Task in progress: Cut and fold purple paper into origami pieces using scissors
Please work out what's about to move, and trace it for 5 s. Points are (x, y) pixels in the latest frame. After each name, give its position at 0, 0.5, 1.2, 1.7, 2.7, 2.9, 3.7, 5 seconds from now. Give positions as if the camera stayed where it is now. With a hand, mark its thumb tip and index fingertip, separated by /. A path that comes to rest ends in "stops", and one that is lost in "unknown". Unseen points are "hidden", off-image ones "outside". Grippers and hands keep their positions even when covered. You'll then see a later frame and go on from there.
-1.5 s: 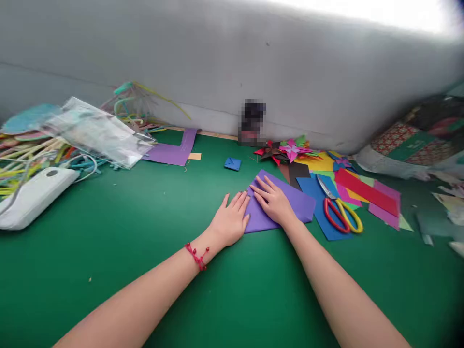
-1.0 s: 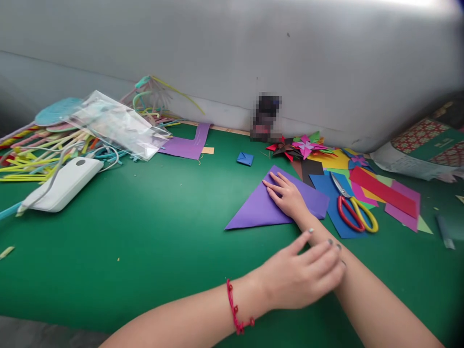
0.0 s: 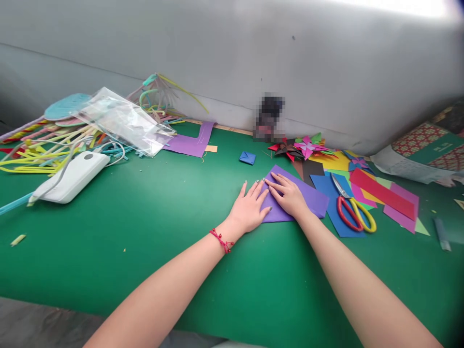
left hand: (272, 207)/(268, 190) (266, 209)/(267, 193) (264, 206)/(266, 192) (265, 206)/(267, 192) (264, 206)/(266, 191) (262, 208)/(267, 192) (264, 207)/(267, 192) (267, 246)/(263, 222)
right hand: (271, 189)/(265, 181) (272, 188)/(266, 180) (269, 187)/(260, 175) (275, 187)/(266, 181) (293, 177)/(287, 172) (276, 181)/(270, 176) (272, 179)/(279, 166) (268, 180)/(271, 165)

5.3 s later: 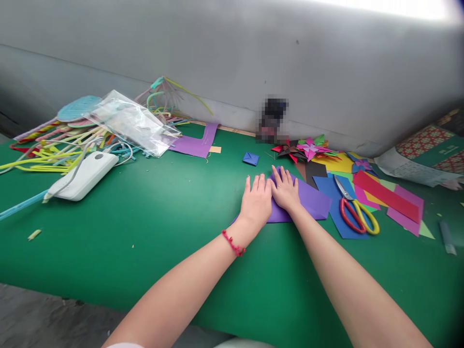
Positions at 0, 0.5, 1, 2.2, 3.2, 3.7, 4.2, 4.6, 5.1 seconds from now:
scissors with red and yellow handles: (353, 207) (353, 207) (353, 207) (353, 207) (353, 207) (350, 203) (321, 193) (292, 182) (294, 202)
left hand: (269, 194)/(270, 180) (274, 197)/(272, 182) (261, 205)/(262, 189) (275, 253)/(277, 229) (266, 217)/(275, 206) (263, 215)/(274, 204) (262, 214)/(268, 199) stops

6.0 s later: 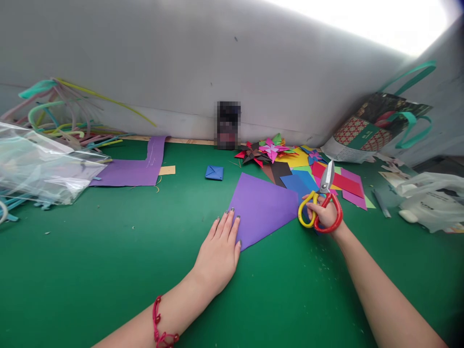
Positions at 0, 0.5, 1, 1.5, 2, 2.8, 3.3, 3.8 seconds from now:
scissors with red and yellow handles: (323, 201) (275, 221) (268, 223) (312, 207) (324, 205) (329, 208) (302, 204) (262, 209)
left hand: (239, 241)/(241, 219) (240, 241)/(241, 218) (240, 241)/(241, 219) (240, 241)/(241, 219) (240, 242)/(243, 220) (239, 248)/(250, 236) (287, 279)/(284, 249) (305, 248)/(298, 224)
right hand: (305, 203)/(304, 199) (259, 221)/(258, 217) (252, 225)/(250, 221) (295, 208)/(290, 202) (308, 206)/(303, 201) (311, 205)/(306, 201) (285, 201)/(280, 196) (249, 216)/(244, 210)

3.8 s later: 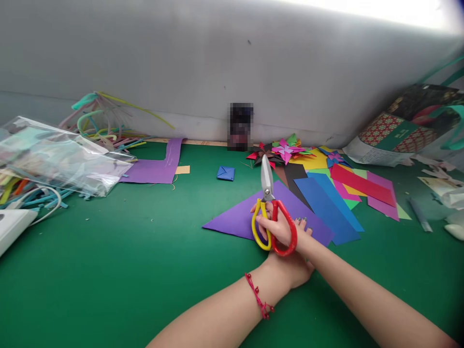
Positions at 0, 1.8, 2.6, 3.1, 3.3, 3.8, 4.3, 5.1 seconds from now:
folded purple paper sheet: (273, 217) (270, 216) (270, 216) (270, 216) (270, 216) (274, 220) (274, 217) (256, 189)
scissors with red and yellow handles: (271, 211) (196, 202) (308, 175) (327, 195) (323, 195) (331, 198) stops
left hand: (318, 256)/(311, 230) (313, 255)/(311, 231) (323, 260)/(315, 229) (323, 259)/(314, 230) (324, 260)/(314, 230) (306, 254)/(312, 250) (211, 239)/(211, 228) (230, 195)/(234, 193)
right hand: (257, 217)/(253, 210) (193, 217)/(184, 211) (296, 175)/(302, 167) (324, 199)/(331, 187) (324, 199)/(328, 187) (309, 207)/(309, 198) (268, 217)/(271, 204) (307, 199)/(305, 194)

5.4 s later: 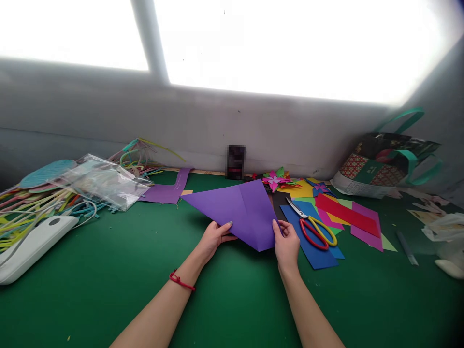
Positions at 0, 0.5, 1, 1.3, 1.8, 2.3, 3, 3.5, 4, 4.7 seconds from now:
folded purple paper sheet: (241, 211) (239, 210) (240, 211) (239, 207) (231, 204) (234, 206) (247, 188) (224, 163) (199, 158) (229, 165)
scissors with red and yellow handles: (311, 225) (308, 222) (305, 220) (303, 215) (288, 214) (311, 215) (287, 229) (280, 226) (262, 240) (261, 240)
left hand: (231, 221)/(231, 218) (234, 223)/(230, 224) (235, 224)/(232, 224) (232, 222)/(229, 221) (222, 218)/(221, 217) (224, 218)/(222, 217) (240, 192)/(238, 189) (227, 185)/(220, 191) (213, 178)/(208, 186) (240, 191)/(237, 185)
right hand: (275, 221)/(275, 222) (313, 232)/(314, 221) (315, 233)/(314, 223) (311, 226)/(313, 219) (281, 225)/(283, 210) (296, 221)/(307, 208) (274, 221)/(278, 212) (269, 223)/(273, 209) (253, 231)/(247, 229) (251, 231)/(247, 229)

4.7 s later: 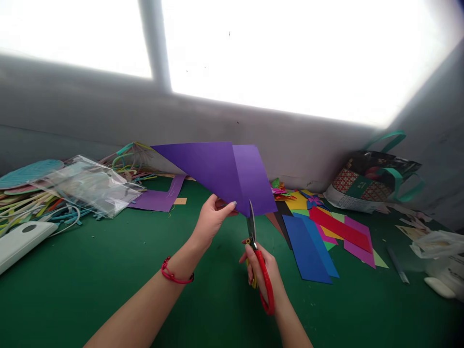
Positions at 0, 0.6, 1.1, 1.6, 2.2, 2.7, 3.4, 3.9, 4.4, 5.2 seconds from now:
folded purple paper sheet: (226, 175) (227, 167) (227, 171) (229, 168) (228, 173) (228, 176) (229, 175) (230, 175) (234, 179) (237, 181)
left hand: (236, 202)/(234, 195) (237, 203)/(235, 199) (237, 202)/(234, 201) (237, 203)/(236, 200) (237, 203)/(236, 201) (235, 203)/(236, 200) (236, 204)/(237, 199) (237, 204)/(237, 200) (238, 206)/(240, 201) (242, 209)/(242, 205)
right hand: (247, 245)/(242, 242) (244, 246)/(240, 243) (243, 247)/(240, 243) (243, 247)/(240, 244) (242, 247)/(239, 245) (243, 247)/(239, 244) (242, 247)/(238, 248) (242, 247)/(237, 255) (246, 245)/(236, 247) (247, 248)/(237, 251)

